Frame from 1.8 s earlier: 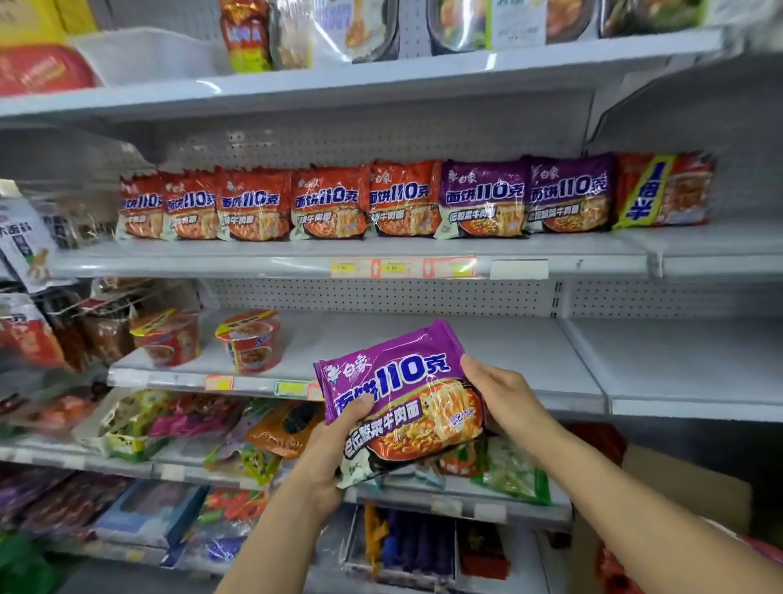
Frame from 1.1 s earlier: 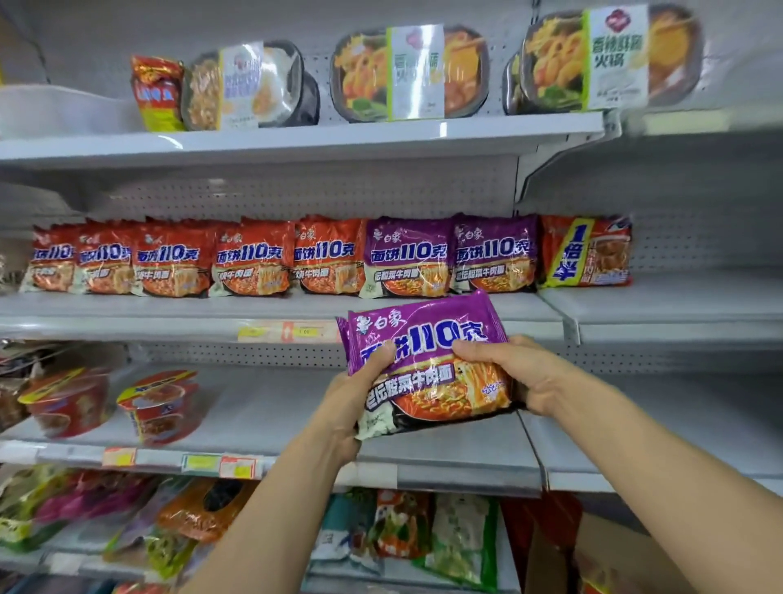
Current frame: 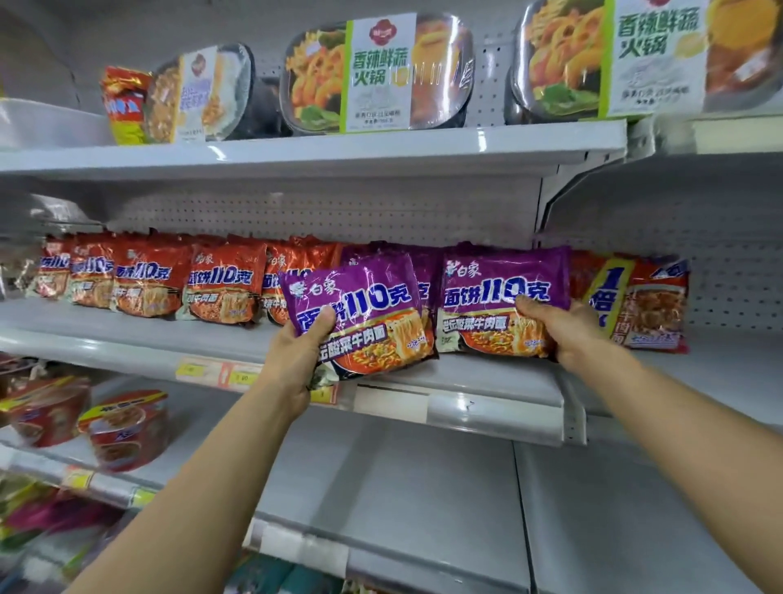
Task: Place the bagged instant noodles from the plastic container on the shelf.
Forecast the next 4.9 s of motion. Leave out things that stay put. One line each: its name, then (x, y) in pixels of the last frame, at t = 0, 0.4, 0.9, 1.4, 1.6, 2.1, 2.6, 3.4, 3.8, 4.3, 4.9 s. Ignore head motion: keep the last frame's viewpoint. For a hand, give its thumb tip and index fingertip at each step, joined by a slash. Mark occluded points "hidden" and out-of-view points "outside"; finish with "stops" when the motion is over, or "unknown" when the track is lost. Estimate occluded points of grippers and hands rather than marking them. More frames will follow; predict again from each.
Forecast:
purple instant noodle bag: (357, 318) (359, 318) (370, 316) (366, 303) (374, 303) stops
left hand: (335, 310)/(331, 314) (337, 312)/(337, 316) (344, 311)/(342, 315) (341, 295)/(341, 302) (347, 283)/(331, 286) (357, 303)/(327, 257) (385, 346)/(389, 280) (369, 355)/(363, 331) (333, 511)/(337, 495) outside outside
right hand: (513, 301)/(532, 297) (508, 302)/(522, 297) (511, 300)/(566, 288) (394, 337)/(410, 328) (394, 343)/(411, 336) (393, 329)/(437, 321) (464, 343)/(467, 331) (441, 356)/(440, 348) (396, 496)/(389, 479) outside outside

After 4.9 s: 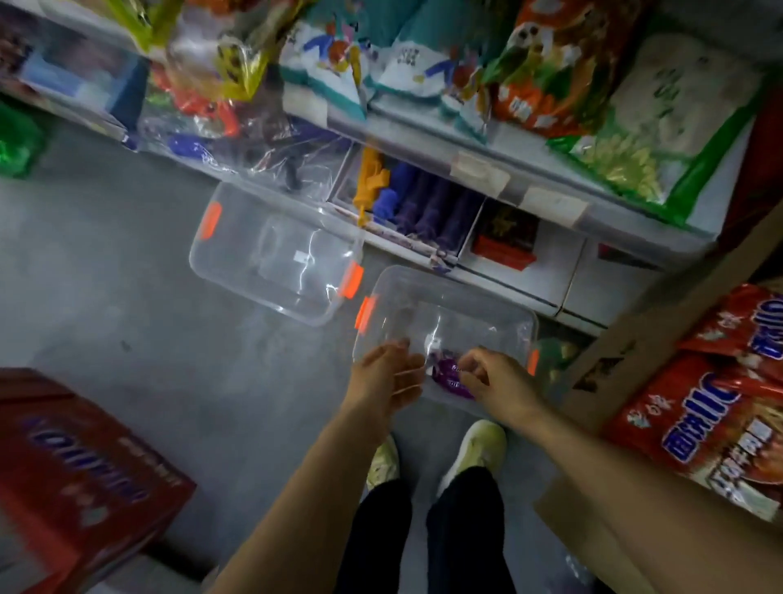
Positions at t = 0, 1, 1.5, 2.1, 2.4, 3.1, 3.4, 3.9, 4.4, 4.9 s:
purple instant noodle bag: (450, 381) (446, 377) (453, 363) (451, 358) (448, 351) (446, 368) (477, 353) hidden hidden hidden
purple instant noodle bag: (450, 366) (446, 362) (451, 349) (449, 329) (445, 311) hidden hidden hidden hidden hidden
left hand: (406, 348)/(414, 344) (423, 359)/(427, 359) (433, 334)/(448, 346) (406, 340)/(408, 342) (407, 334)/(398, 327) (388, 310)/(389, 300) (408, 394)/(371, 244) unknown
right hand: (459, 375)/(457, 370) (449, 388)/(456, 346) (451, 382)/(459, 344) (453, 364)/(460, 333) (449, 357)/(448, 322) (463, 347)/(435, 310) (506, 335)/(468, 237) unknown

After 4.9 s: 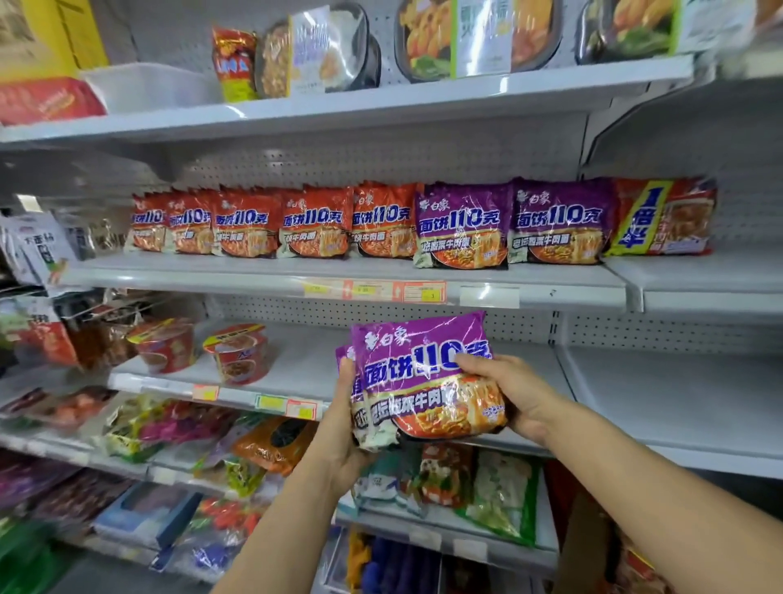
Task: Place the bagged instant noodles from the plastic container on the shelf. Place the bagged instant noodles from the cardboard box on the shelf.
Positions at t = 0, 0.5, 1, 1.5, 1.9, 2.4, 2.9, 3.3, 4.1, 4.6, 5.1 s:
purple instant noodle bag: (427, 380) (497, 288) (593, 211) (556, 229) stops
purple instant noodle bag: (346, 380) (412, 308) (435, 273) (447, 260) (464, 259) (469, 244) (457, 227) stops
left hand: (358, 363)/(394, 383) (418, 299)/(411, 301) (419, 259)/(413, 263) (432, 248)/(426, 254) (451, 248)/(443, 251) (452, 237)/(443, 237) (441, 216)/(422, 218) (452, 257)/(418, 218) (439, 229)/(394, 208) (475, 267)/(476, 261) (614, 410)/(622, 409)
right hand: (447, 368)/(450, 368) (528, 271)/(526, 277) (616, 199)/(625, 204) (577, 216)/(589, 219) (562, 246)/(596, 225) (560, 211)/(579, 201) (475, 243)/(485, 234) (465, 251)/(488, 245) (470, 241)/(513, 221) (537, 273)/(548, 254) (685, 413)/(682, 403)

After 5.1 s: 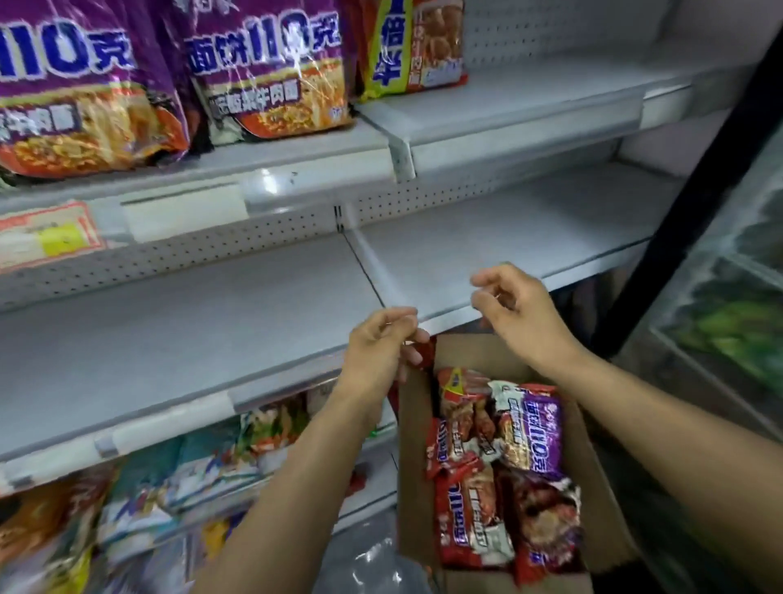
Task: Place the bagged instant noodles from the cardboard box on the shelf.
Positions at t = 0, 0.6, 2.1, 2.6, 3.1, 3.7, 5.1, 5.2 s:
purple instant noodle bag: (529, 426) (529, 426) (543, 392) (474, 352) (435, 293) (319, 167) (281, 60) (279, 58)
left hand: (411, 319)/(418, 314) (497, 416)/(503, 421) (527, 367)/(532, 370) (426, 335)/(433, 340) (364, 283)/(376, 293) (203, 150)/(238, 160) (190, 44)/(178, 57) (205, 56)/(146, 10)
right hand: (476, 293)/(472, 283) (552, 408)/(552, 408) (529, 357)/(532, 352) (529, 300)/(523, 301) (508, 192)/(501, 215) (437, 119)/(429, 178) (372, 69)/(378, 75) (360, 62)/(374, 74)

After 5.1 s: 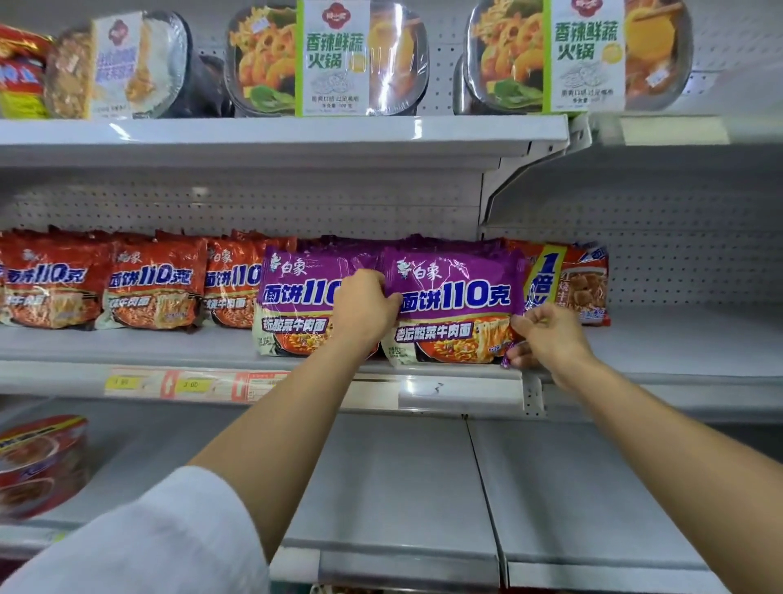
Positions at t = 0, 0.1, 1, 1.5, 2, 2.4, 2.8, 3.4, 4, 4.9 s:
left hand: (398, 293)/(389, 299) (404, 301)/(382, 276) (436, 328)/(428, 312) (521, 511)/(532, 506) outside outside outside outside outside outside
right hand: (516, 320)/(520, 324) (507, 315)/(517, 323) (532, 326)/(553, 299) (647, 502)/(638, 494) outside outside outside outside outside outside

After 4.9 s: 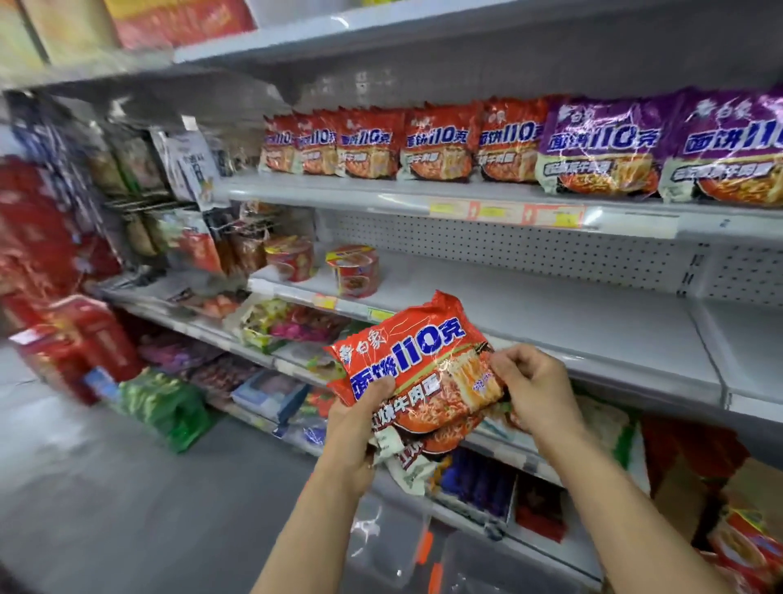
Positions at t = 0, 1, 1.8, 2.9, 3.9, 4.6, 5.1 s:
red instant noodle bag: (417, 374) (384, 230) (468, 121) (500, 138) (495, 150) (506, 148) (513, 145)
red instant noodle bag: (428, 445) (373, 273) (392, 137) (422, 144) (412, 141) (419, 142) (422, 140)
left hand: (403, 387)/(394, 380) (362, 214)/(359, 226) (384, 105)/(378, 119) (407, 126)/(382, 107) (461, 172)/(457, 124) (430, 178)/(430, 158) (431, 173)/(431, 158)
right hand: (493, 357)/(487, 367) (392, 202)/(394, 209) (468, 105)/(477, 106) (497, 120)/(516, 119) (511, 162)/(519, 111) (470, 172)/(489, 141) (478, 167)/(493, 149)

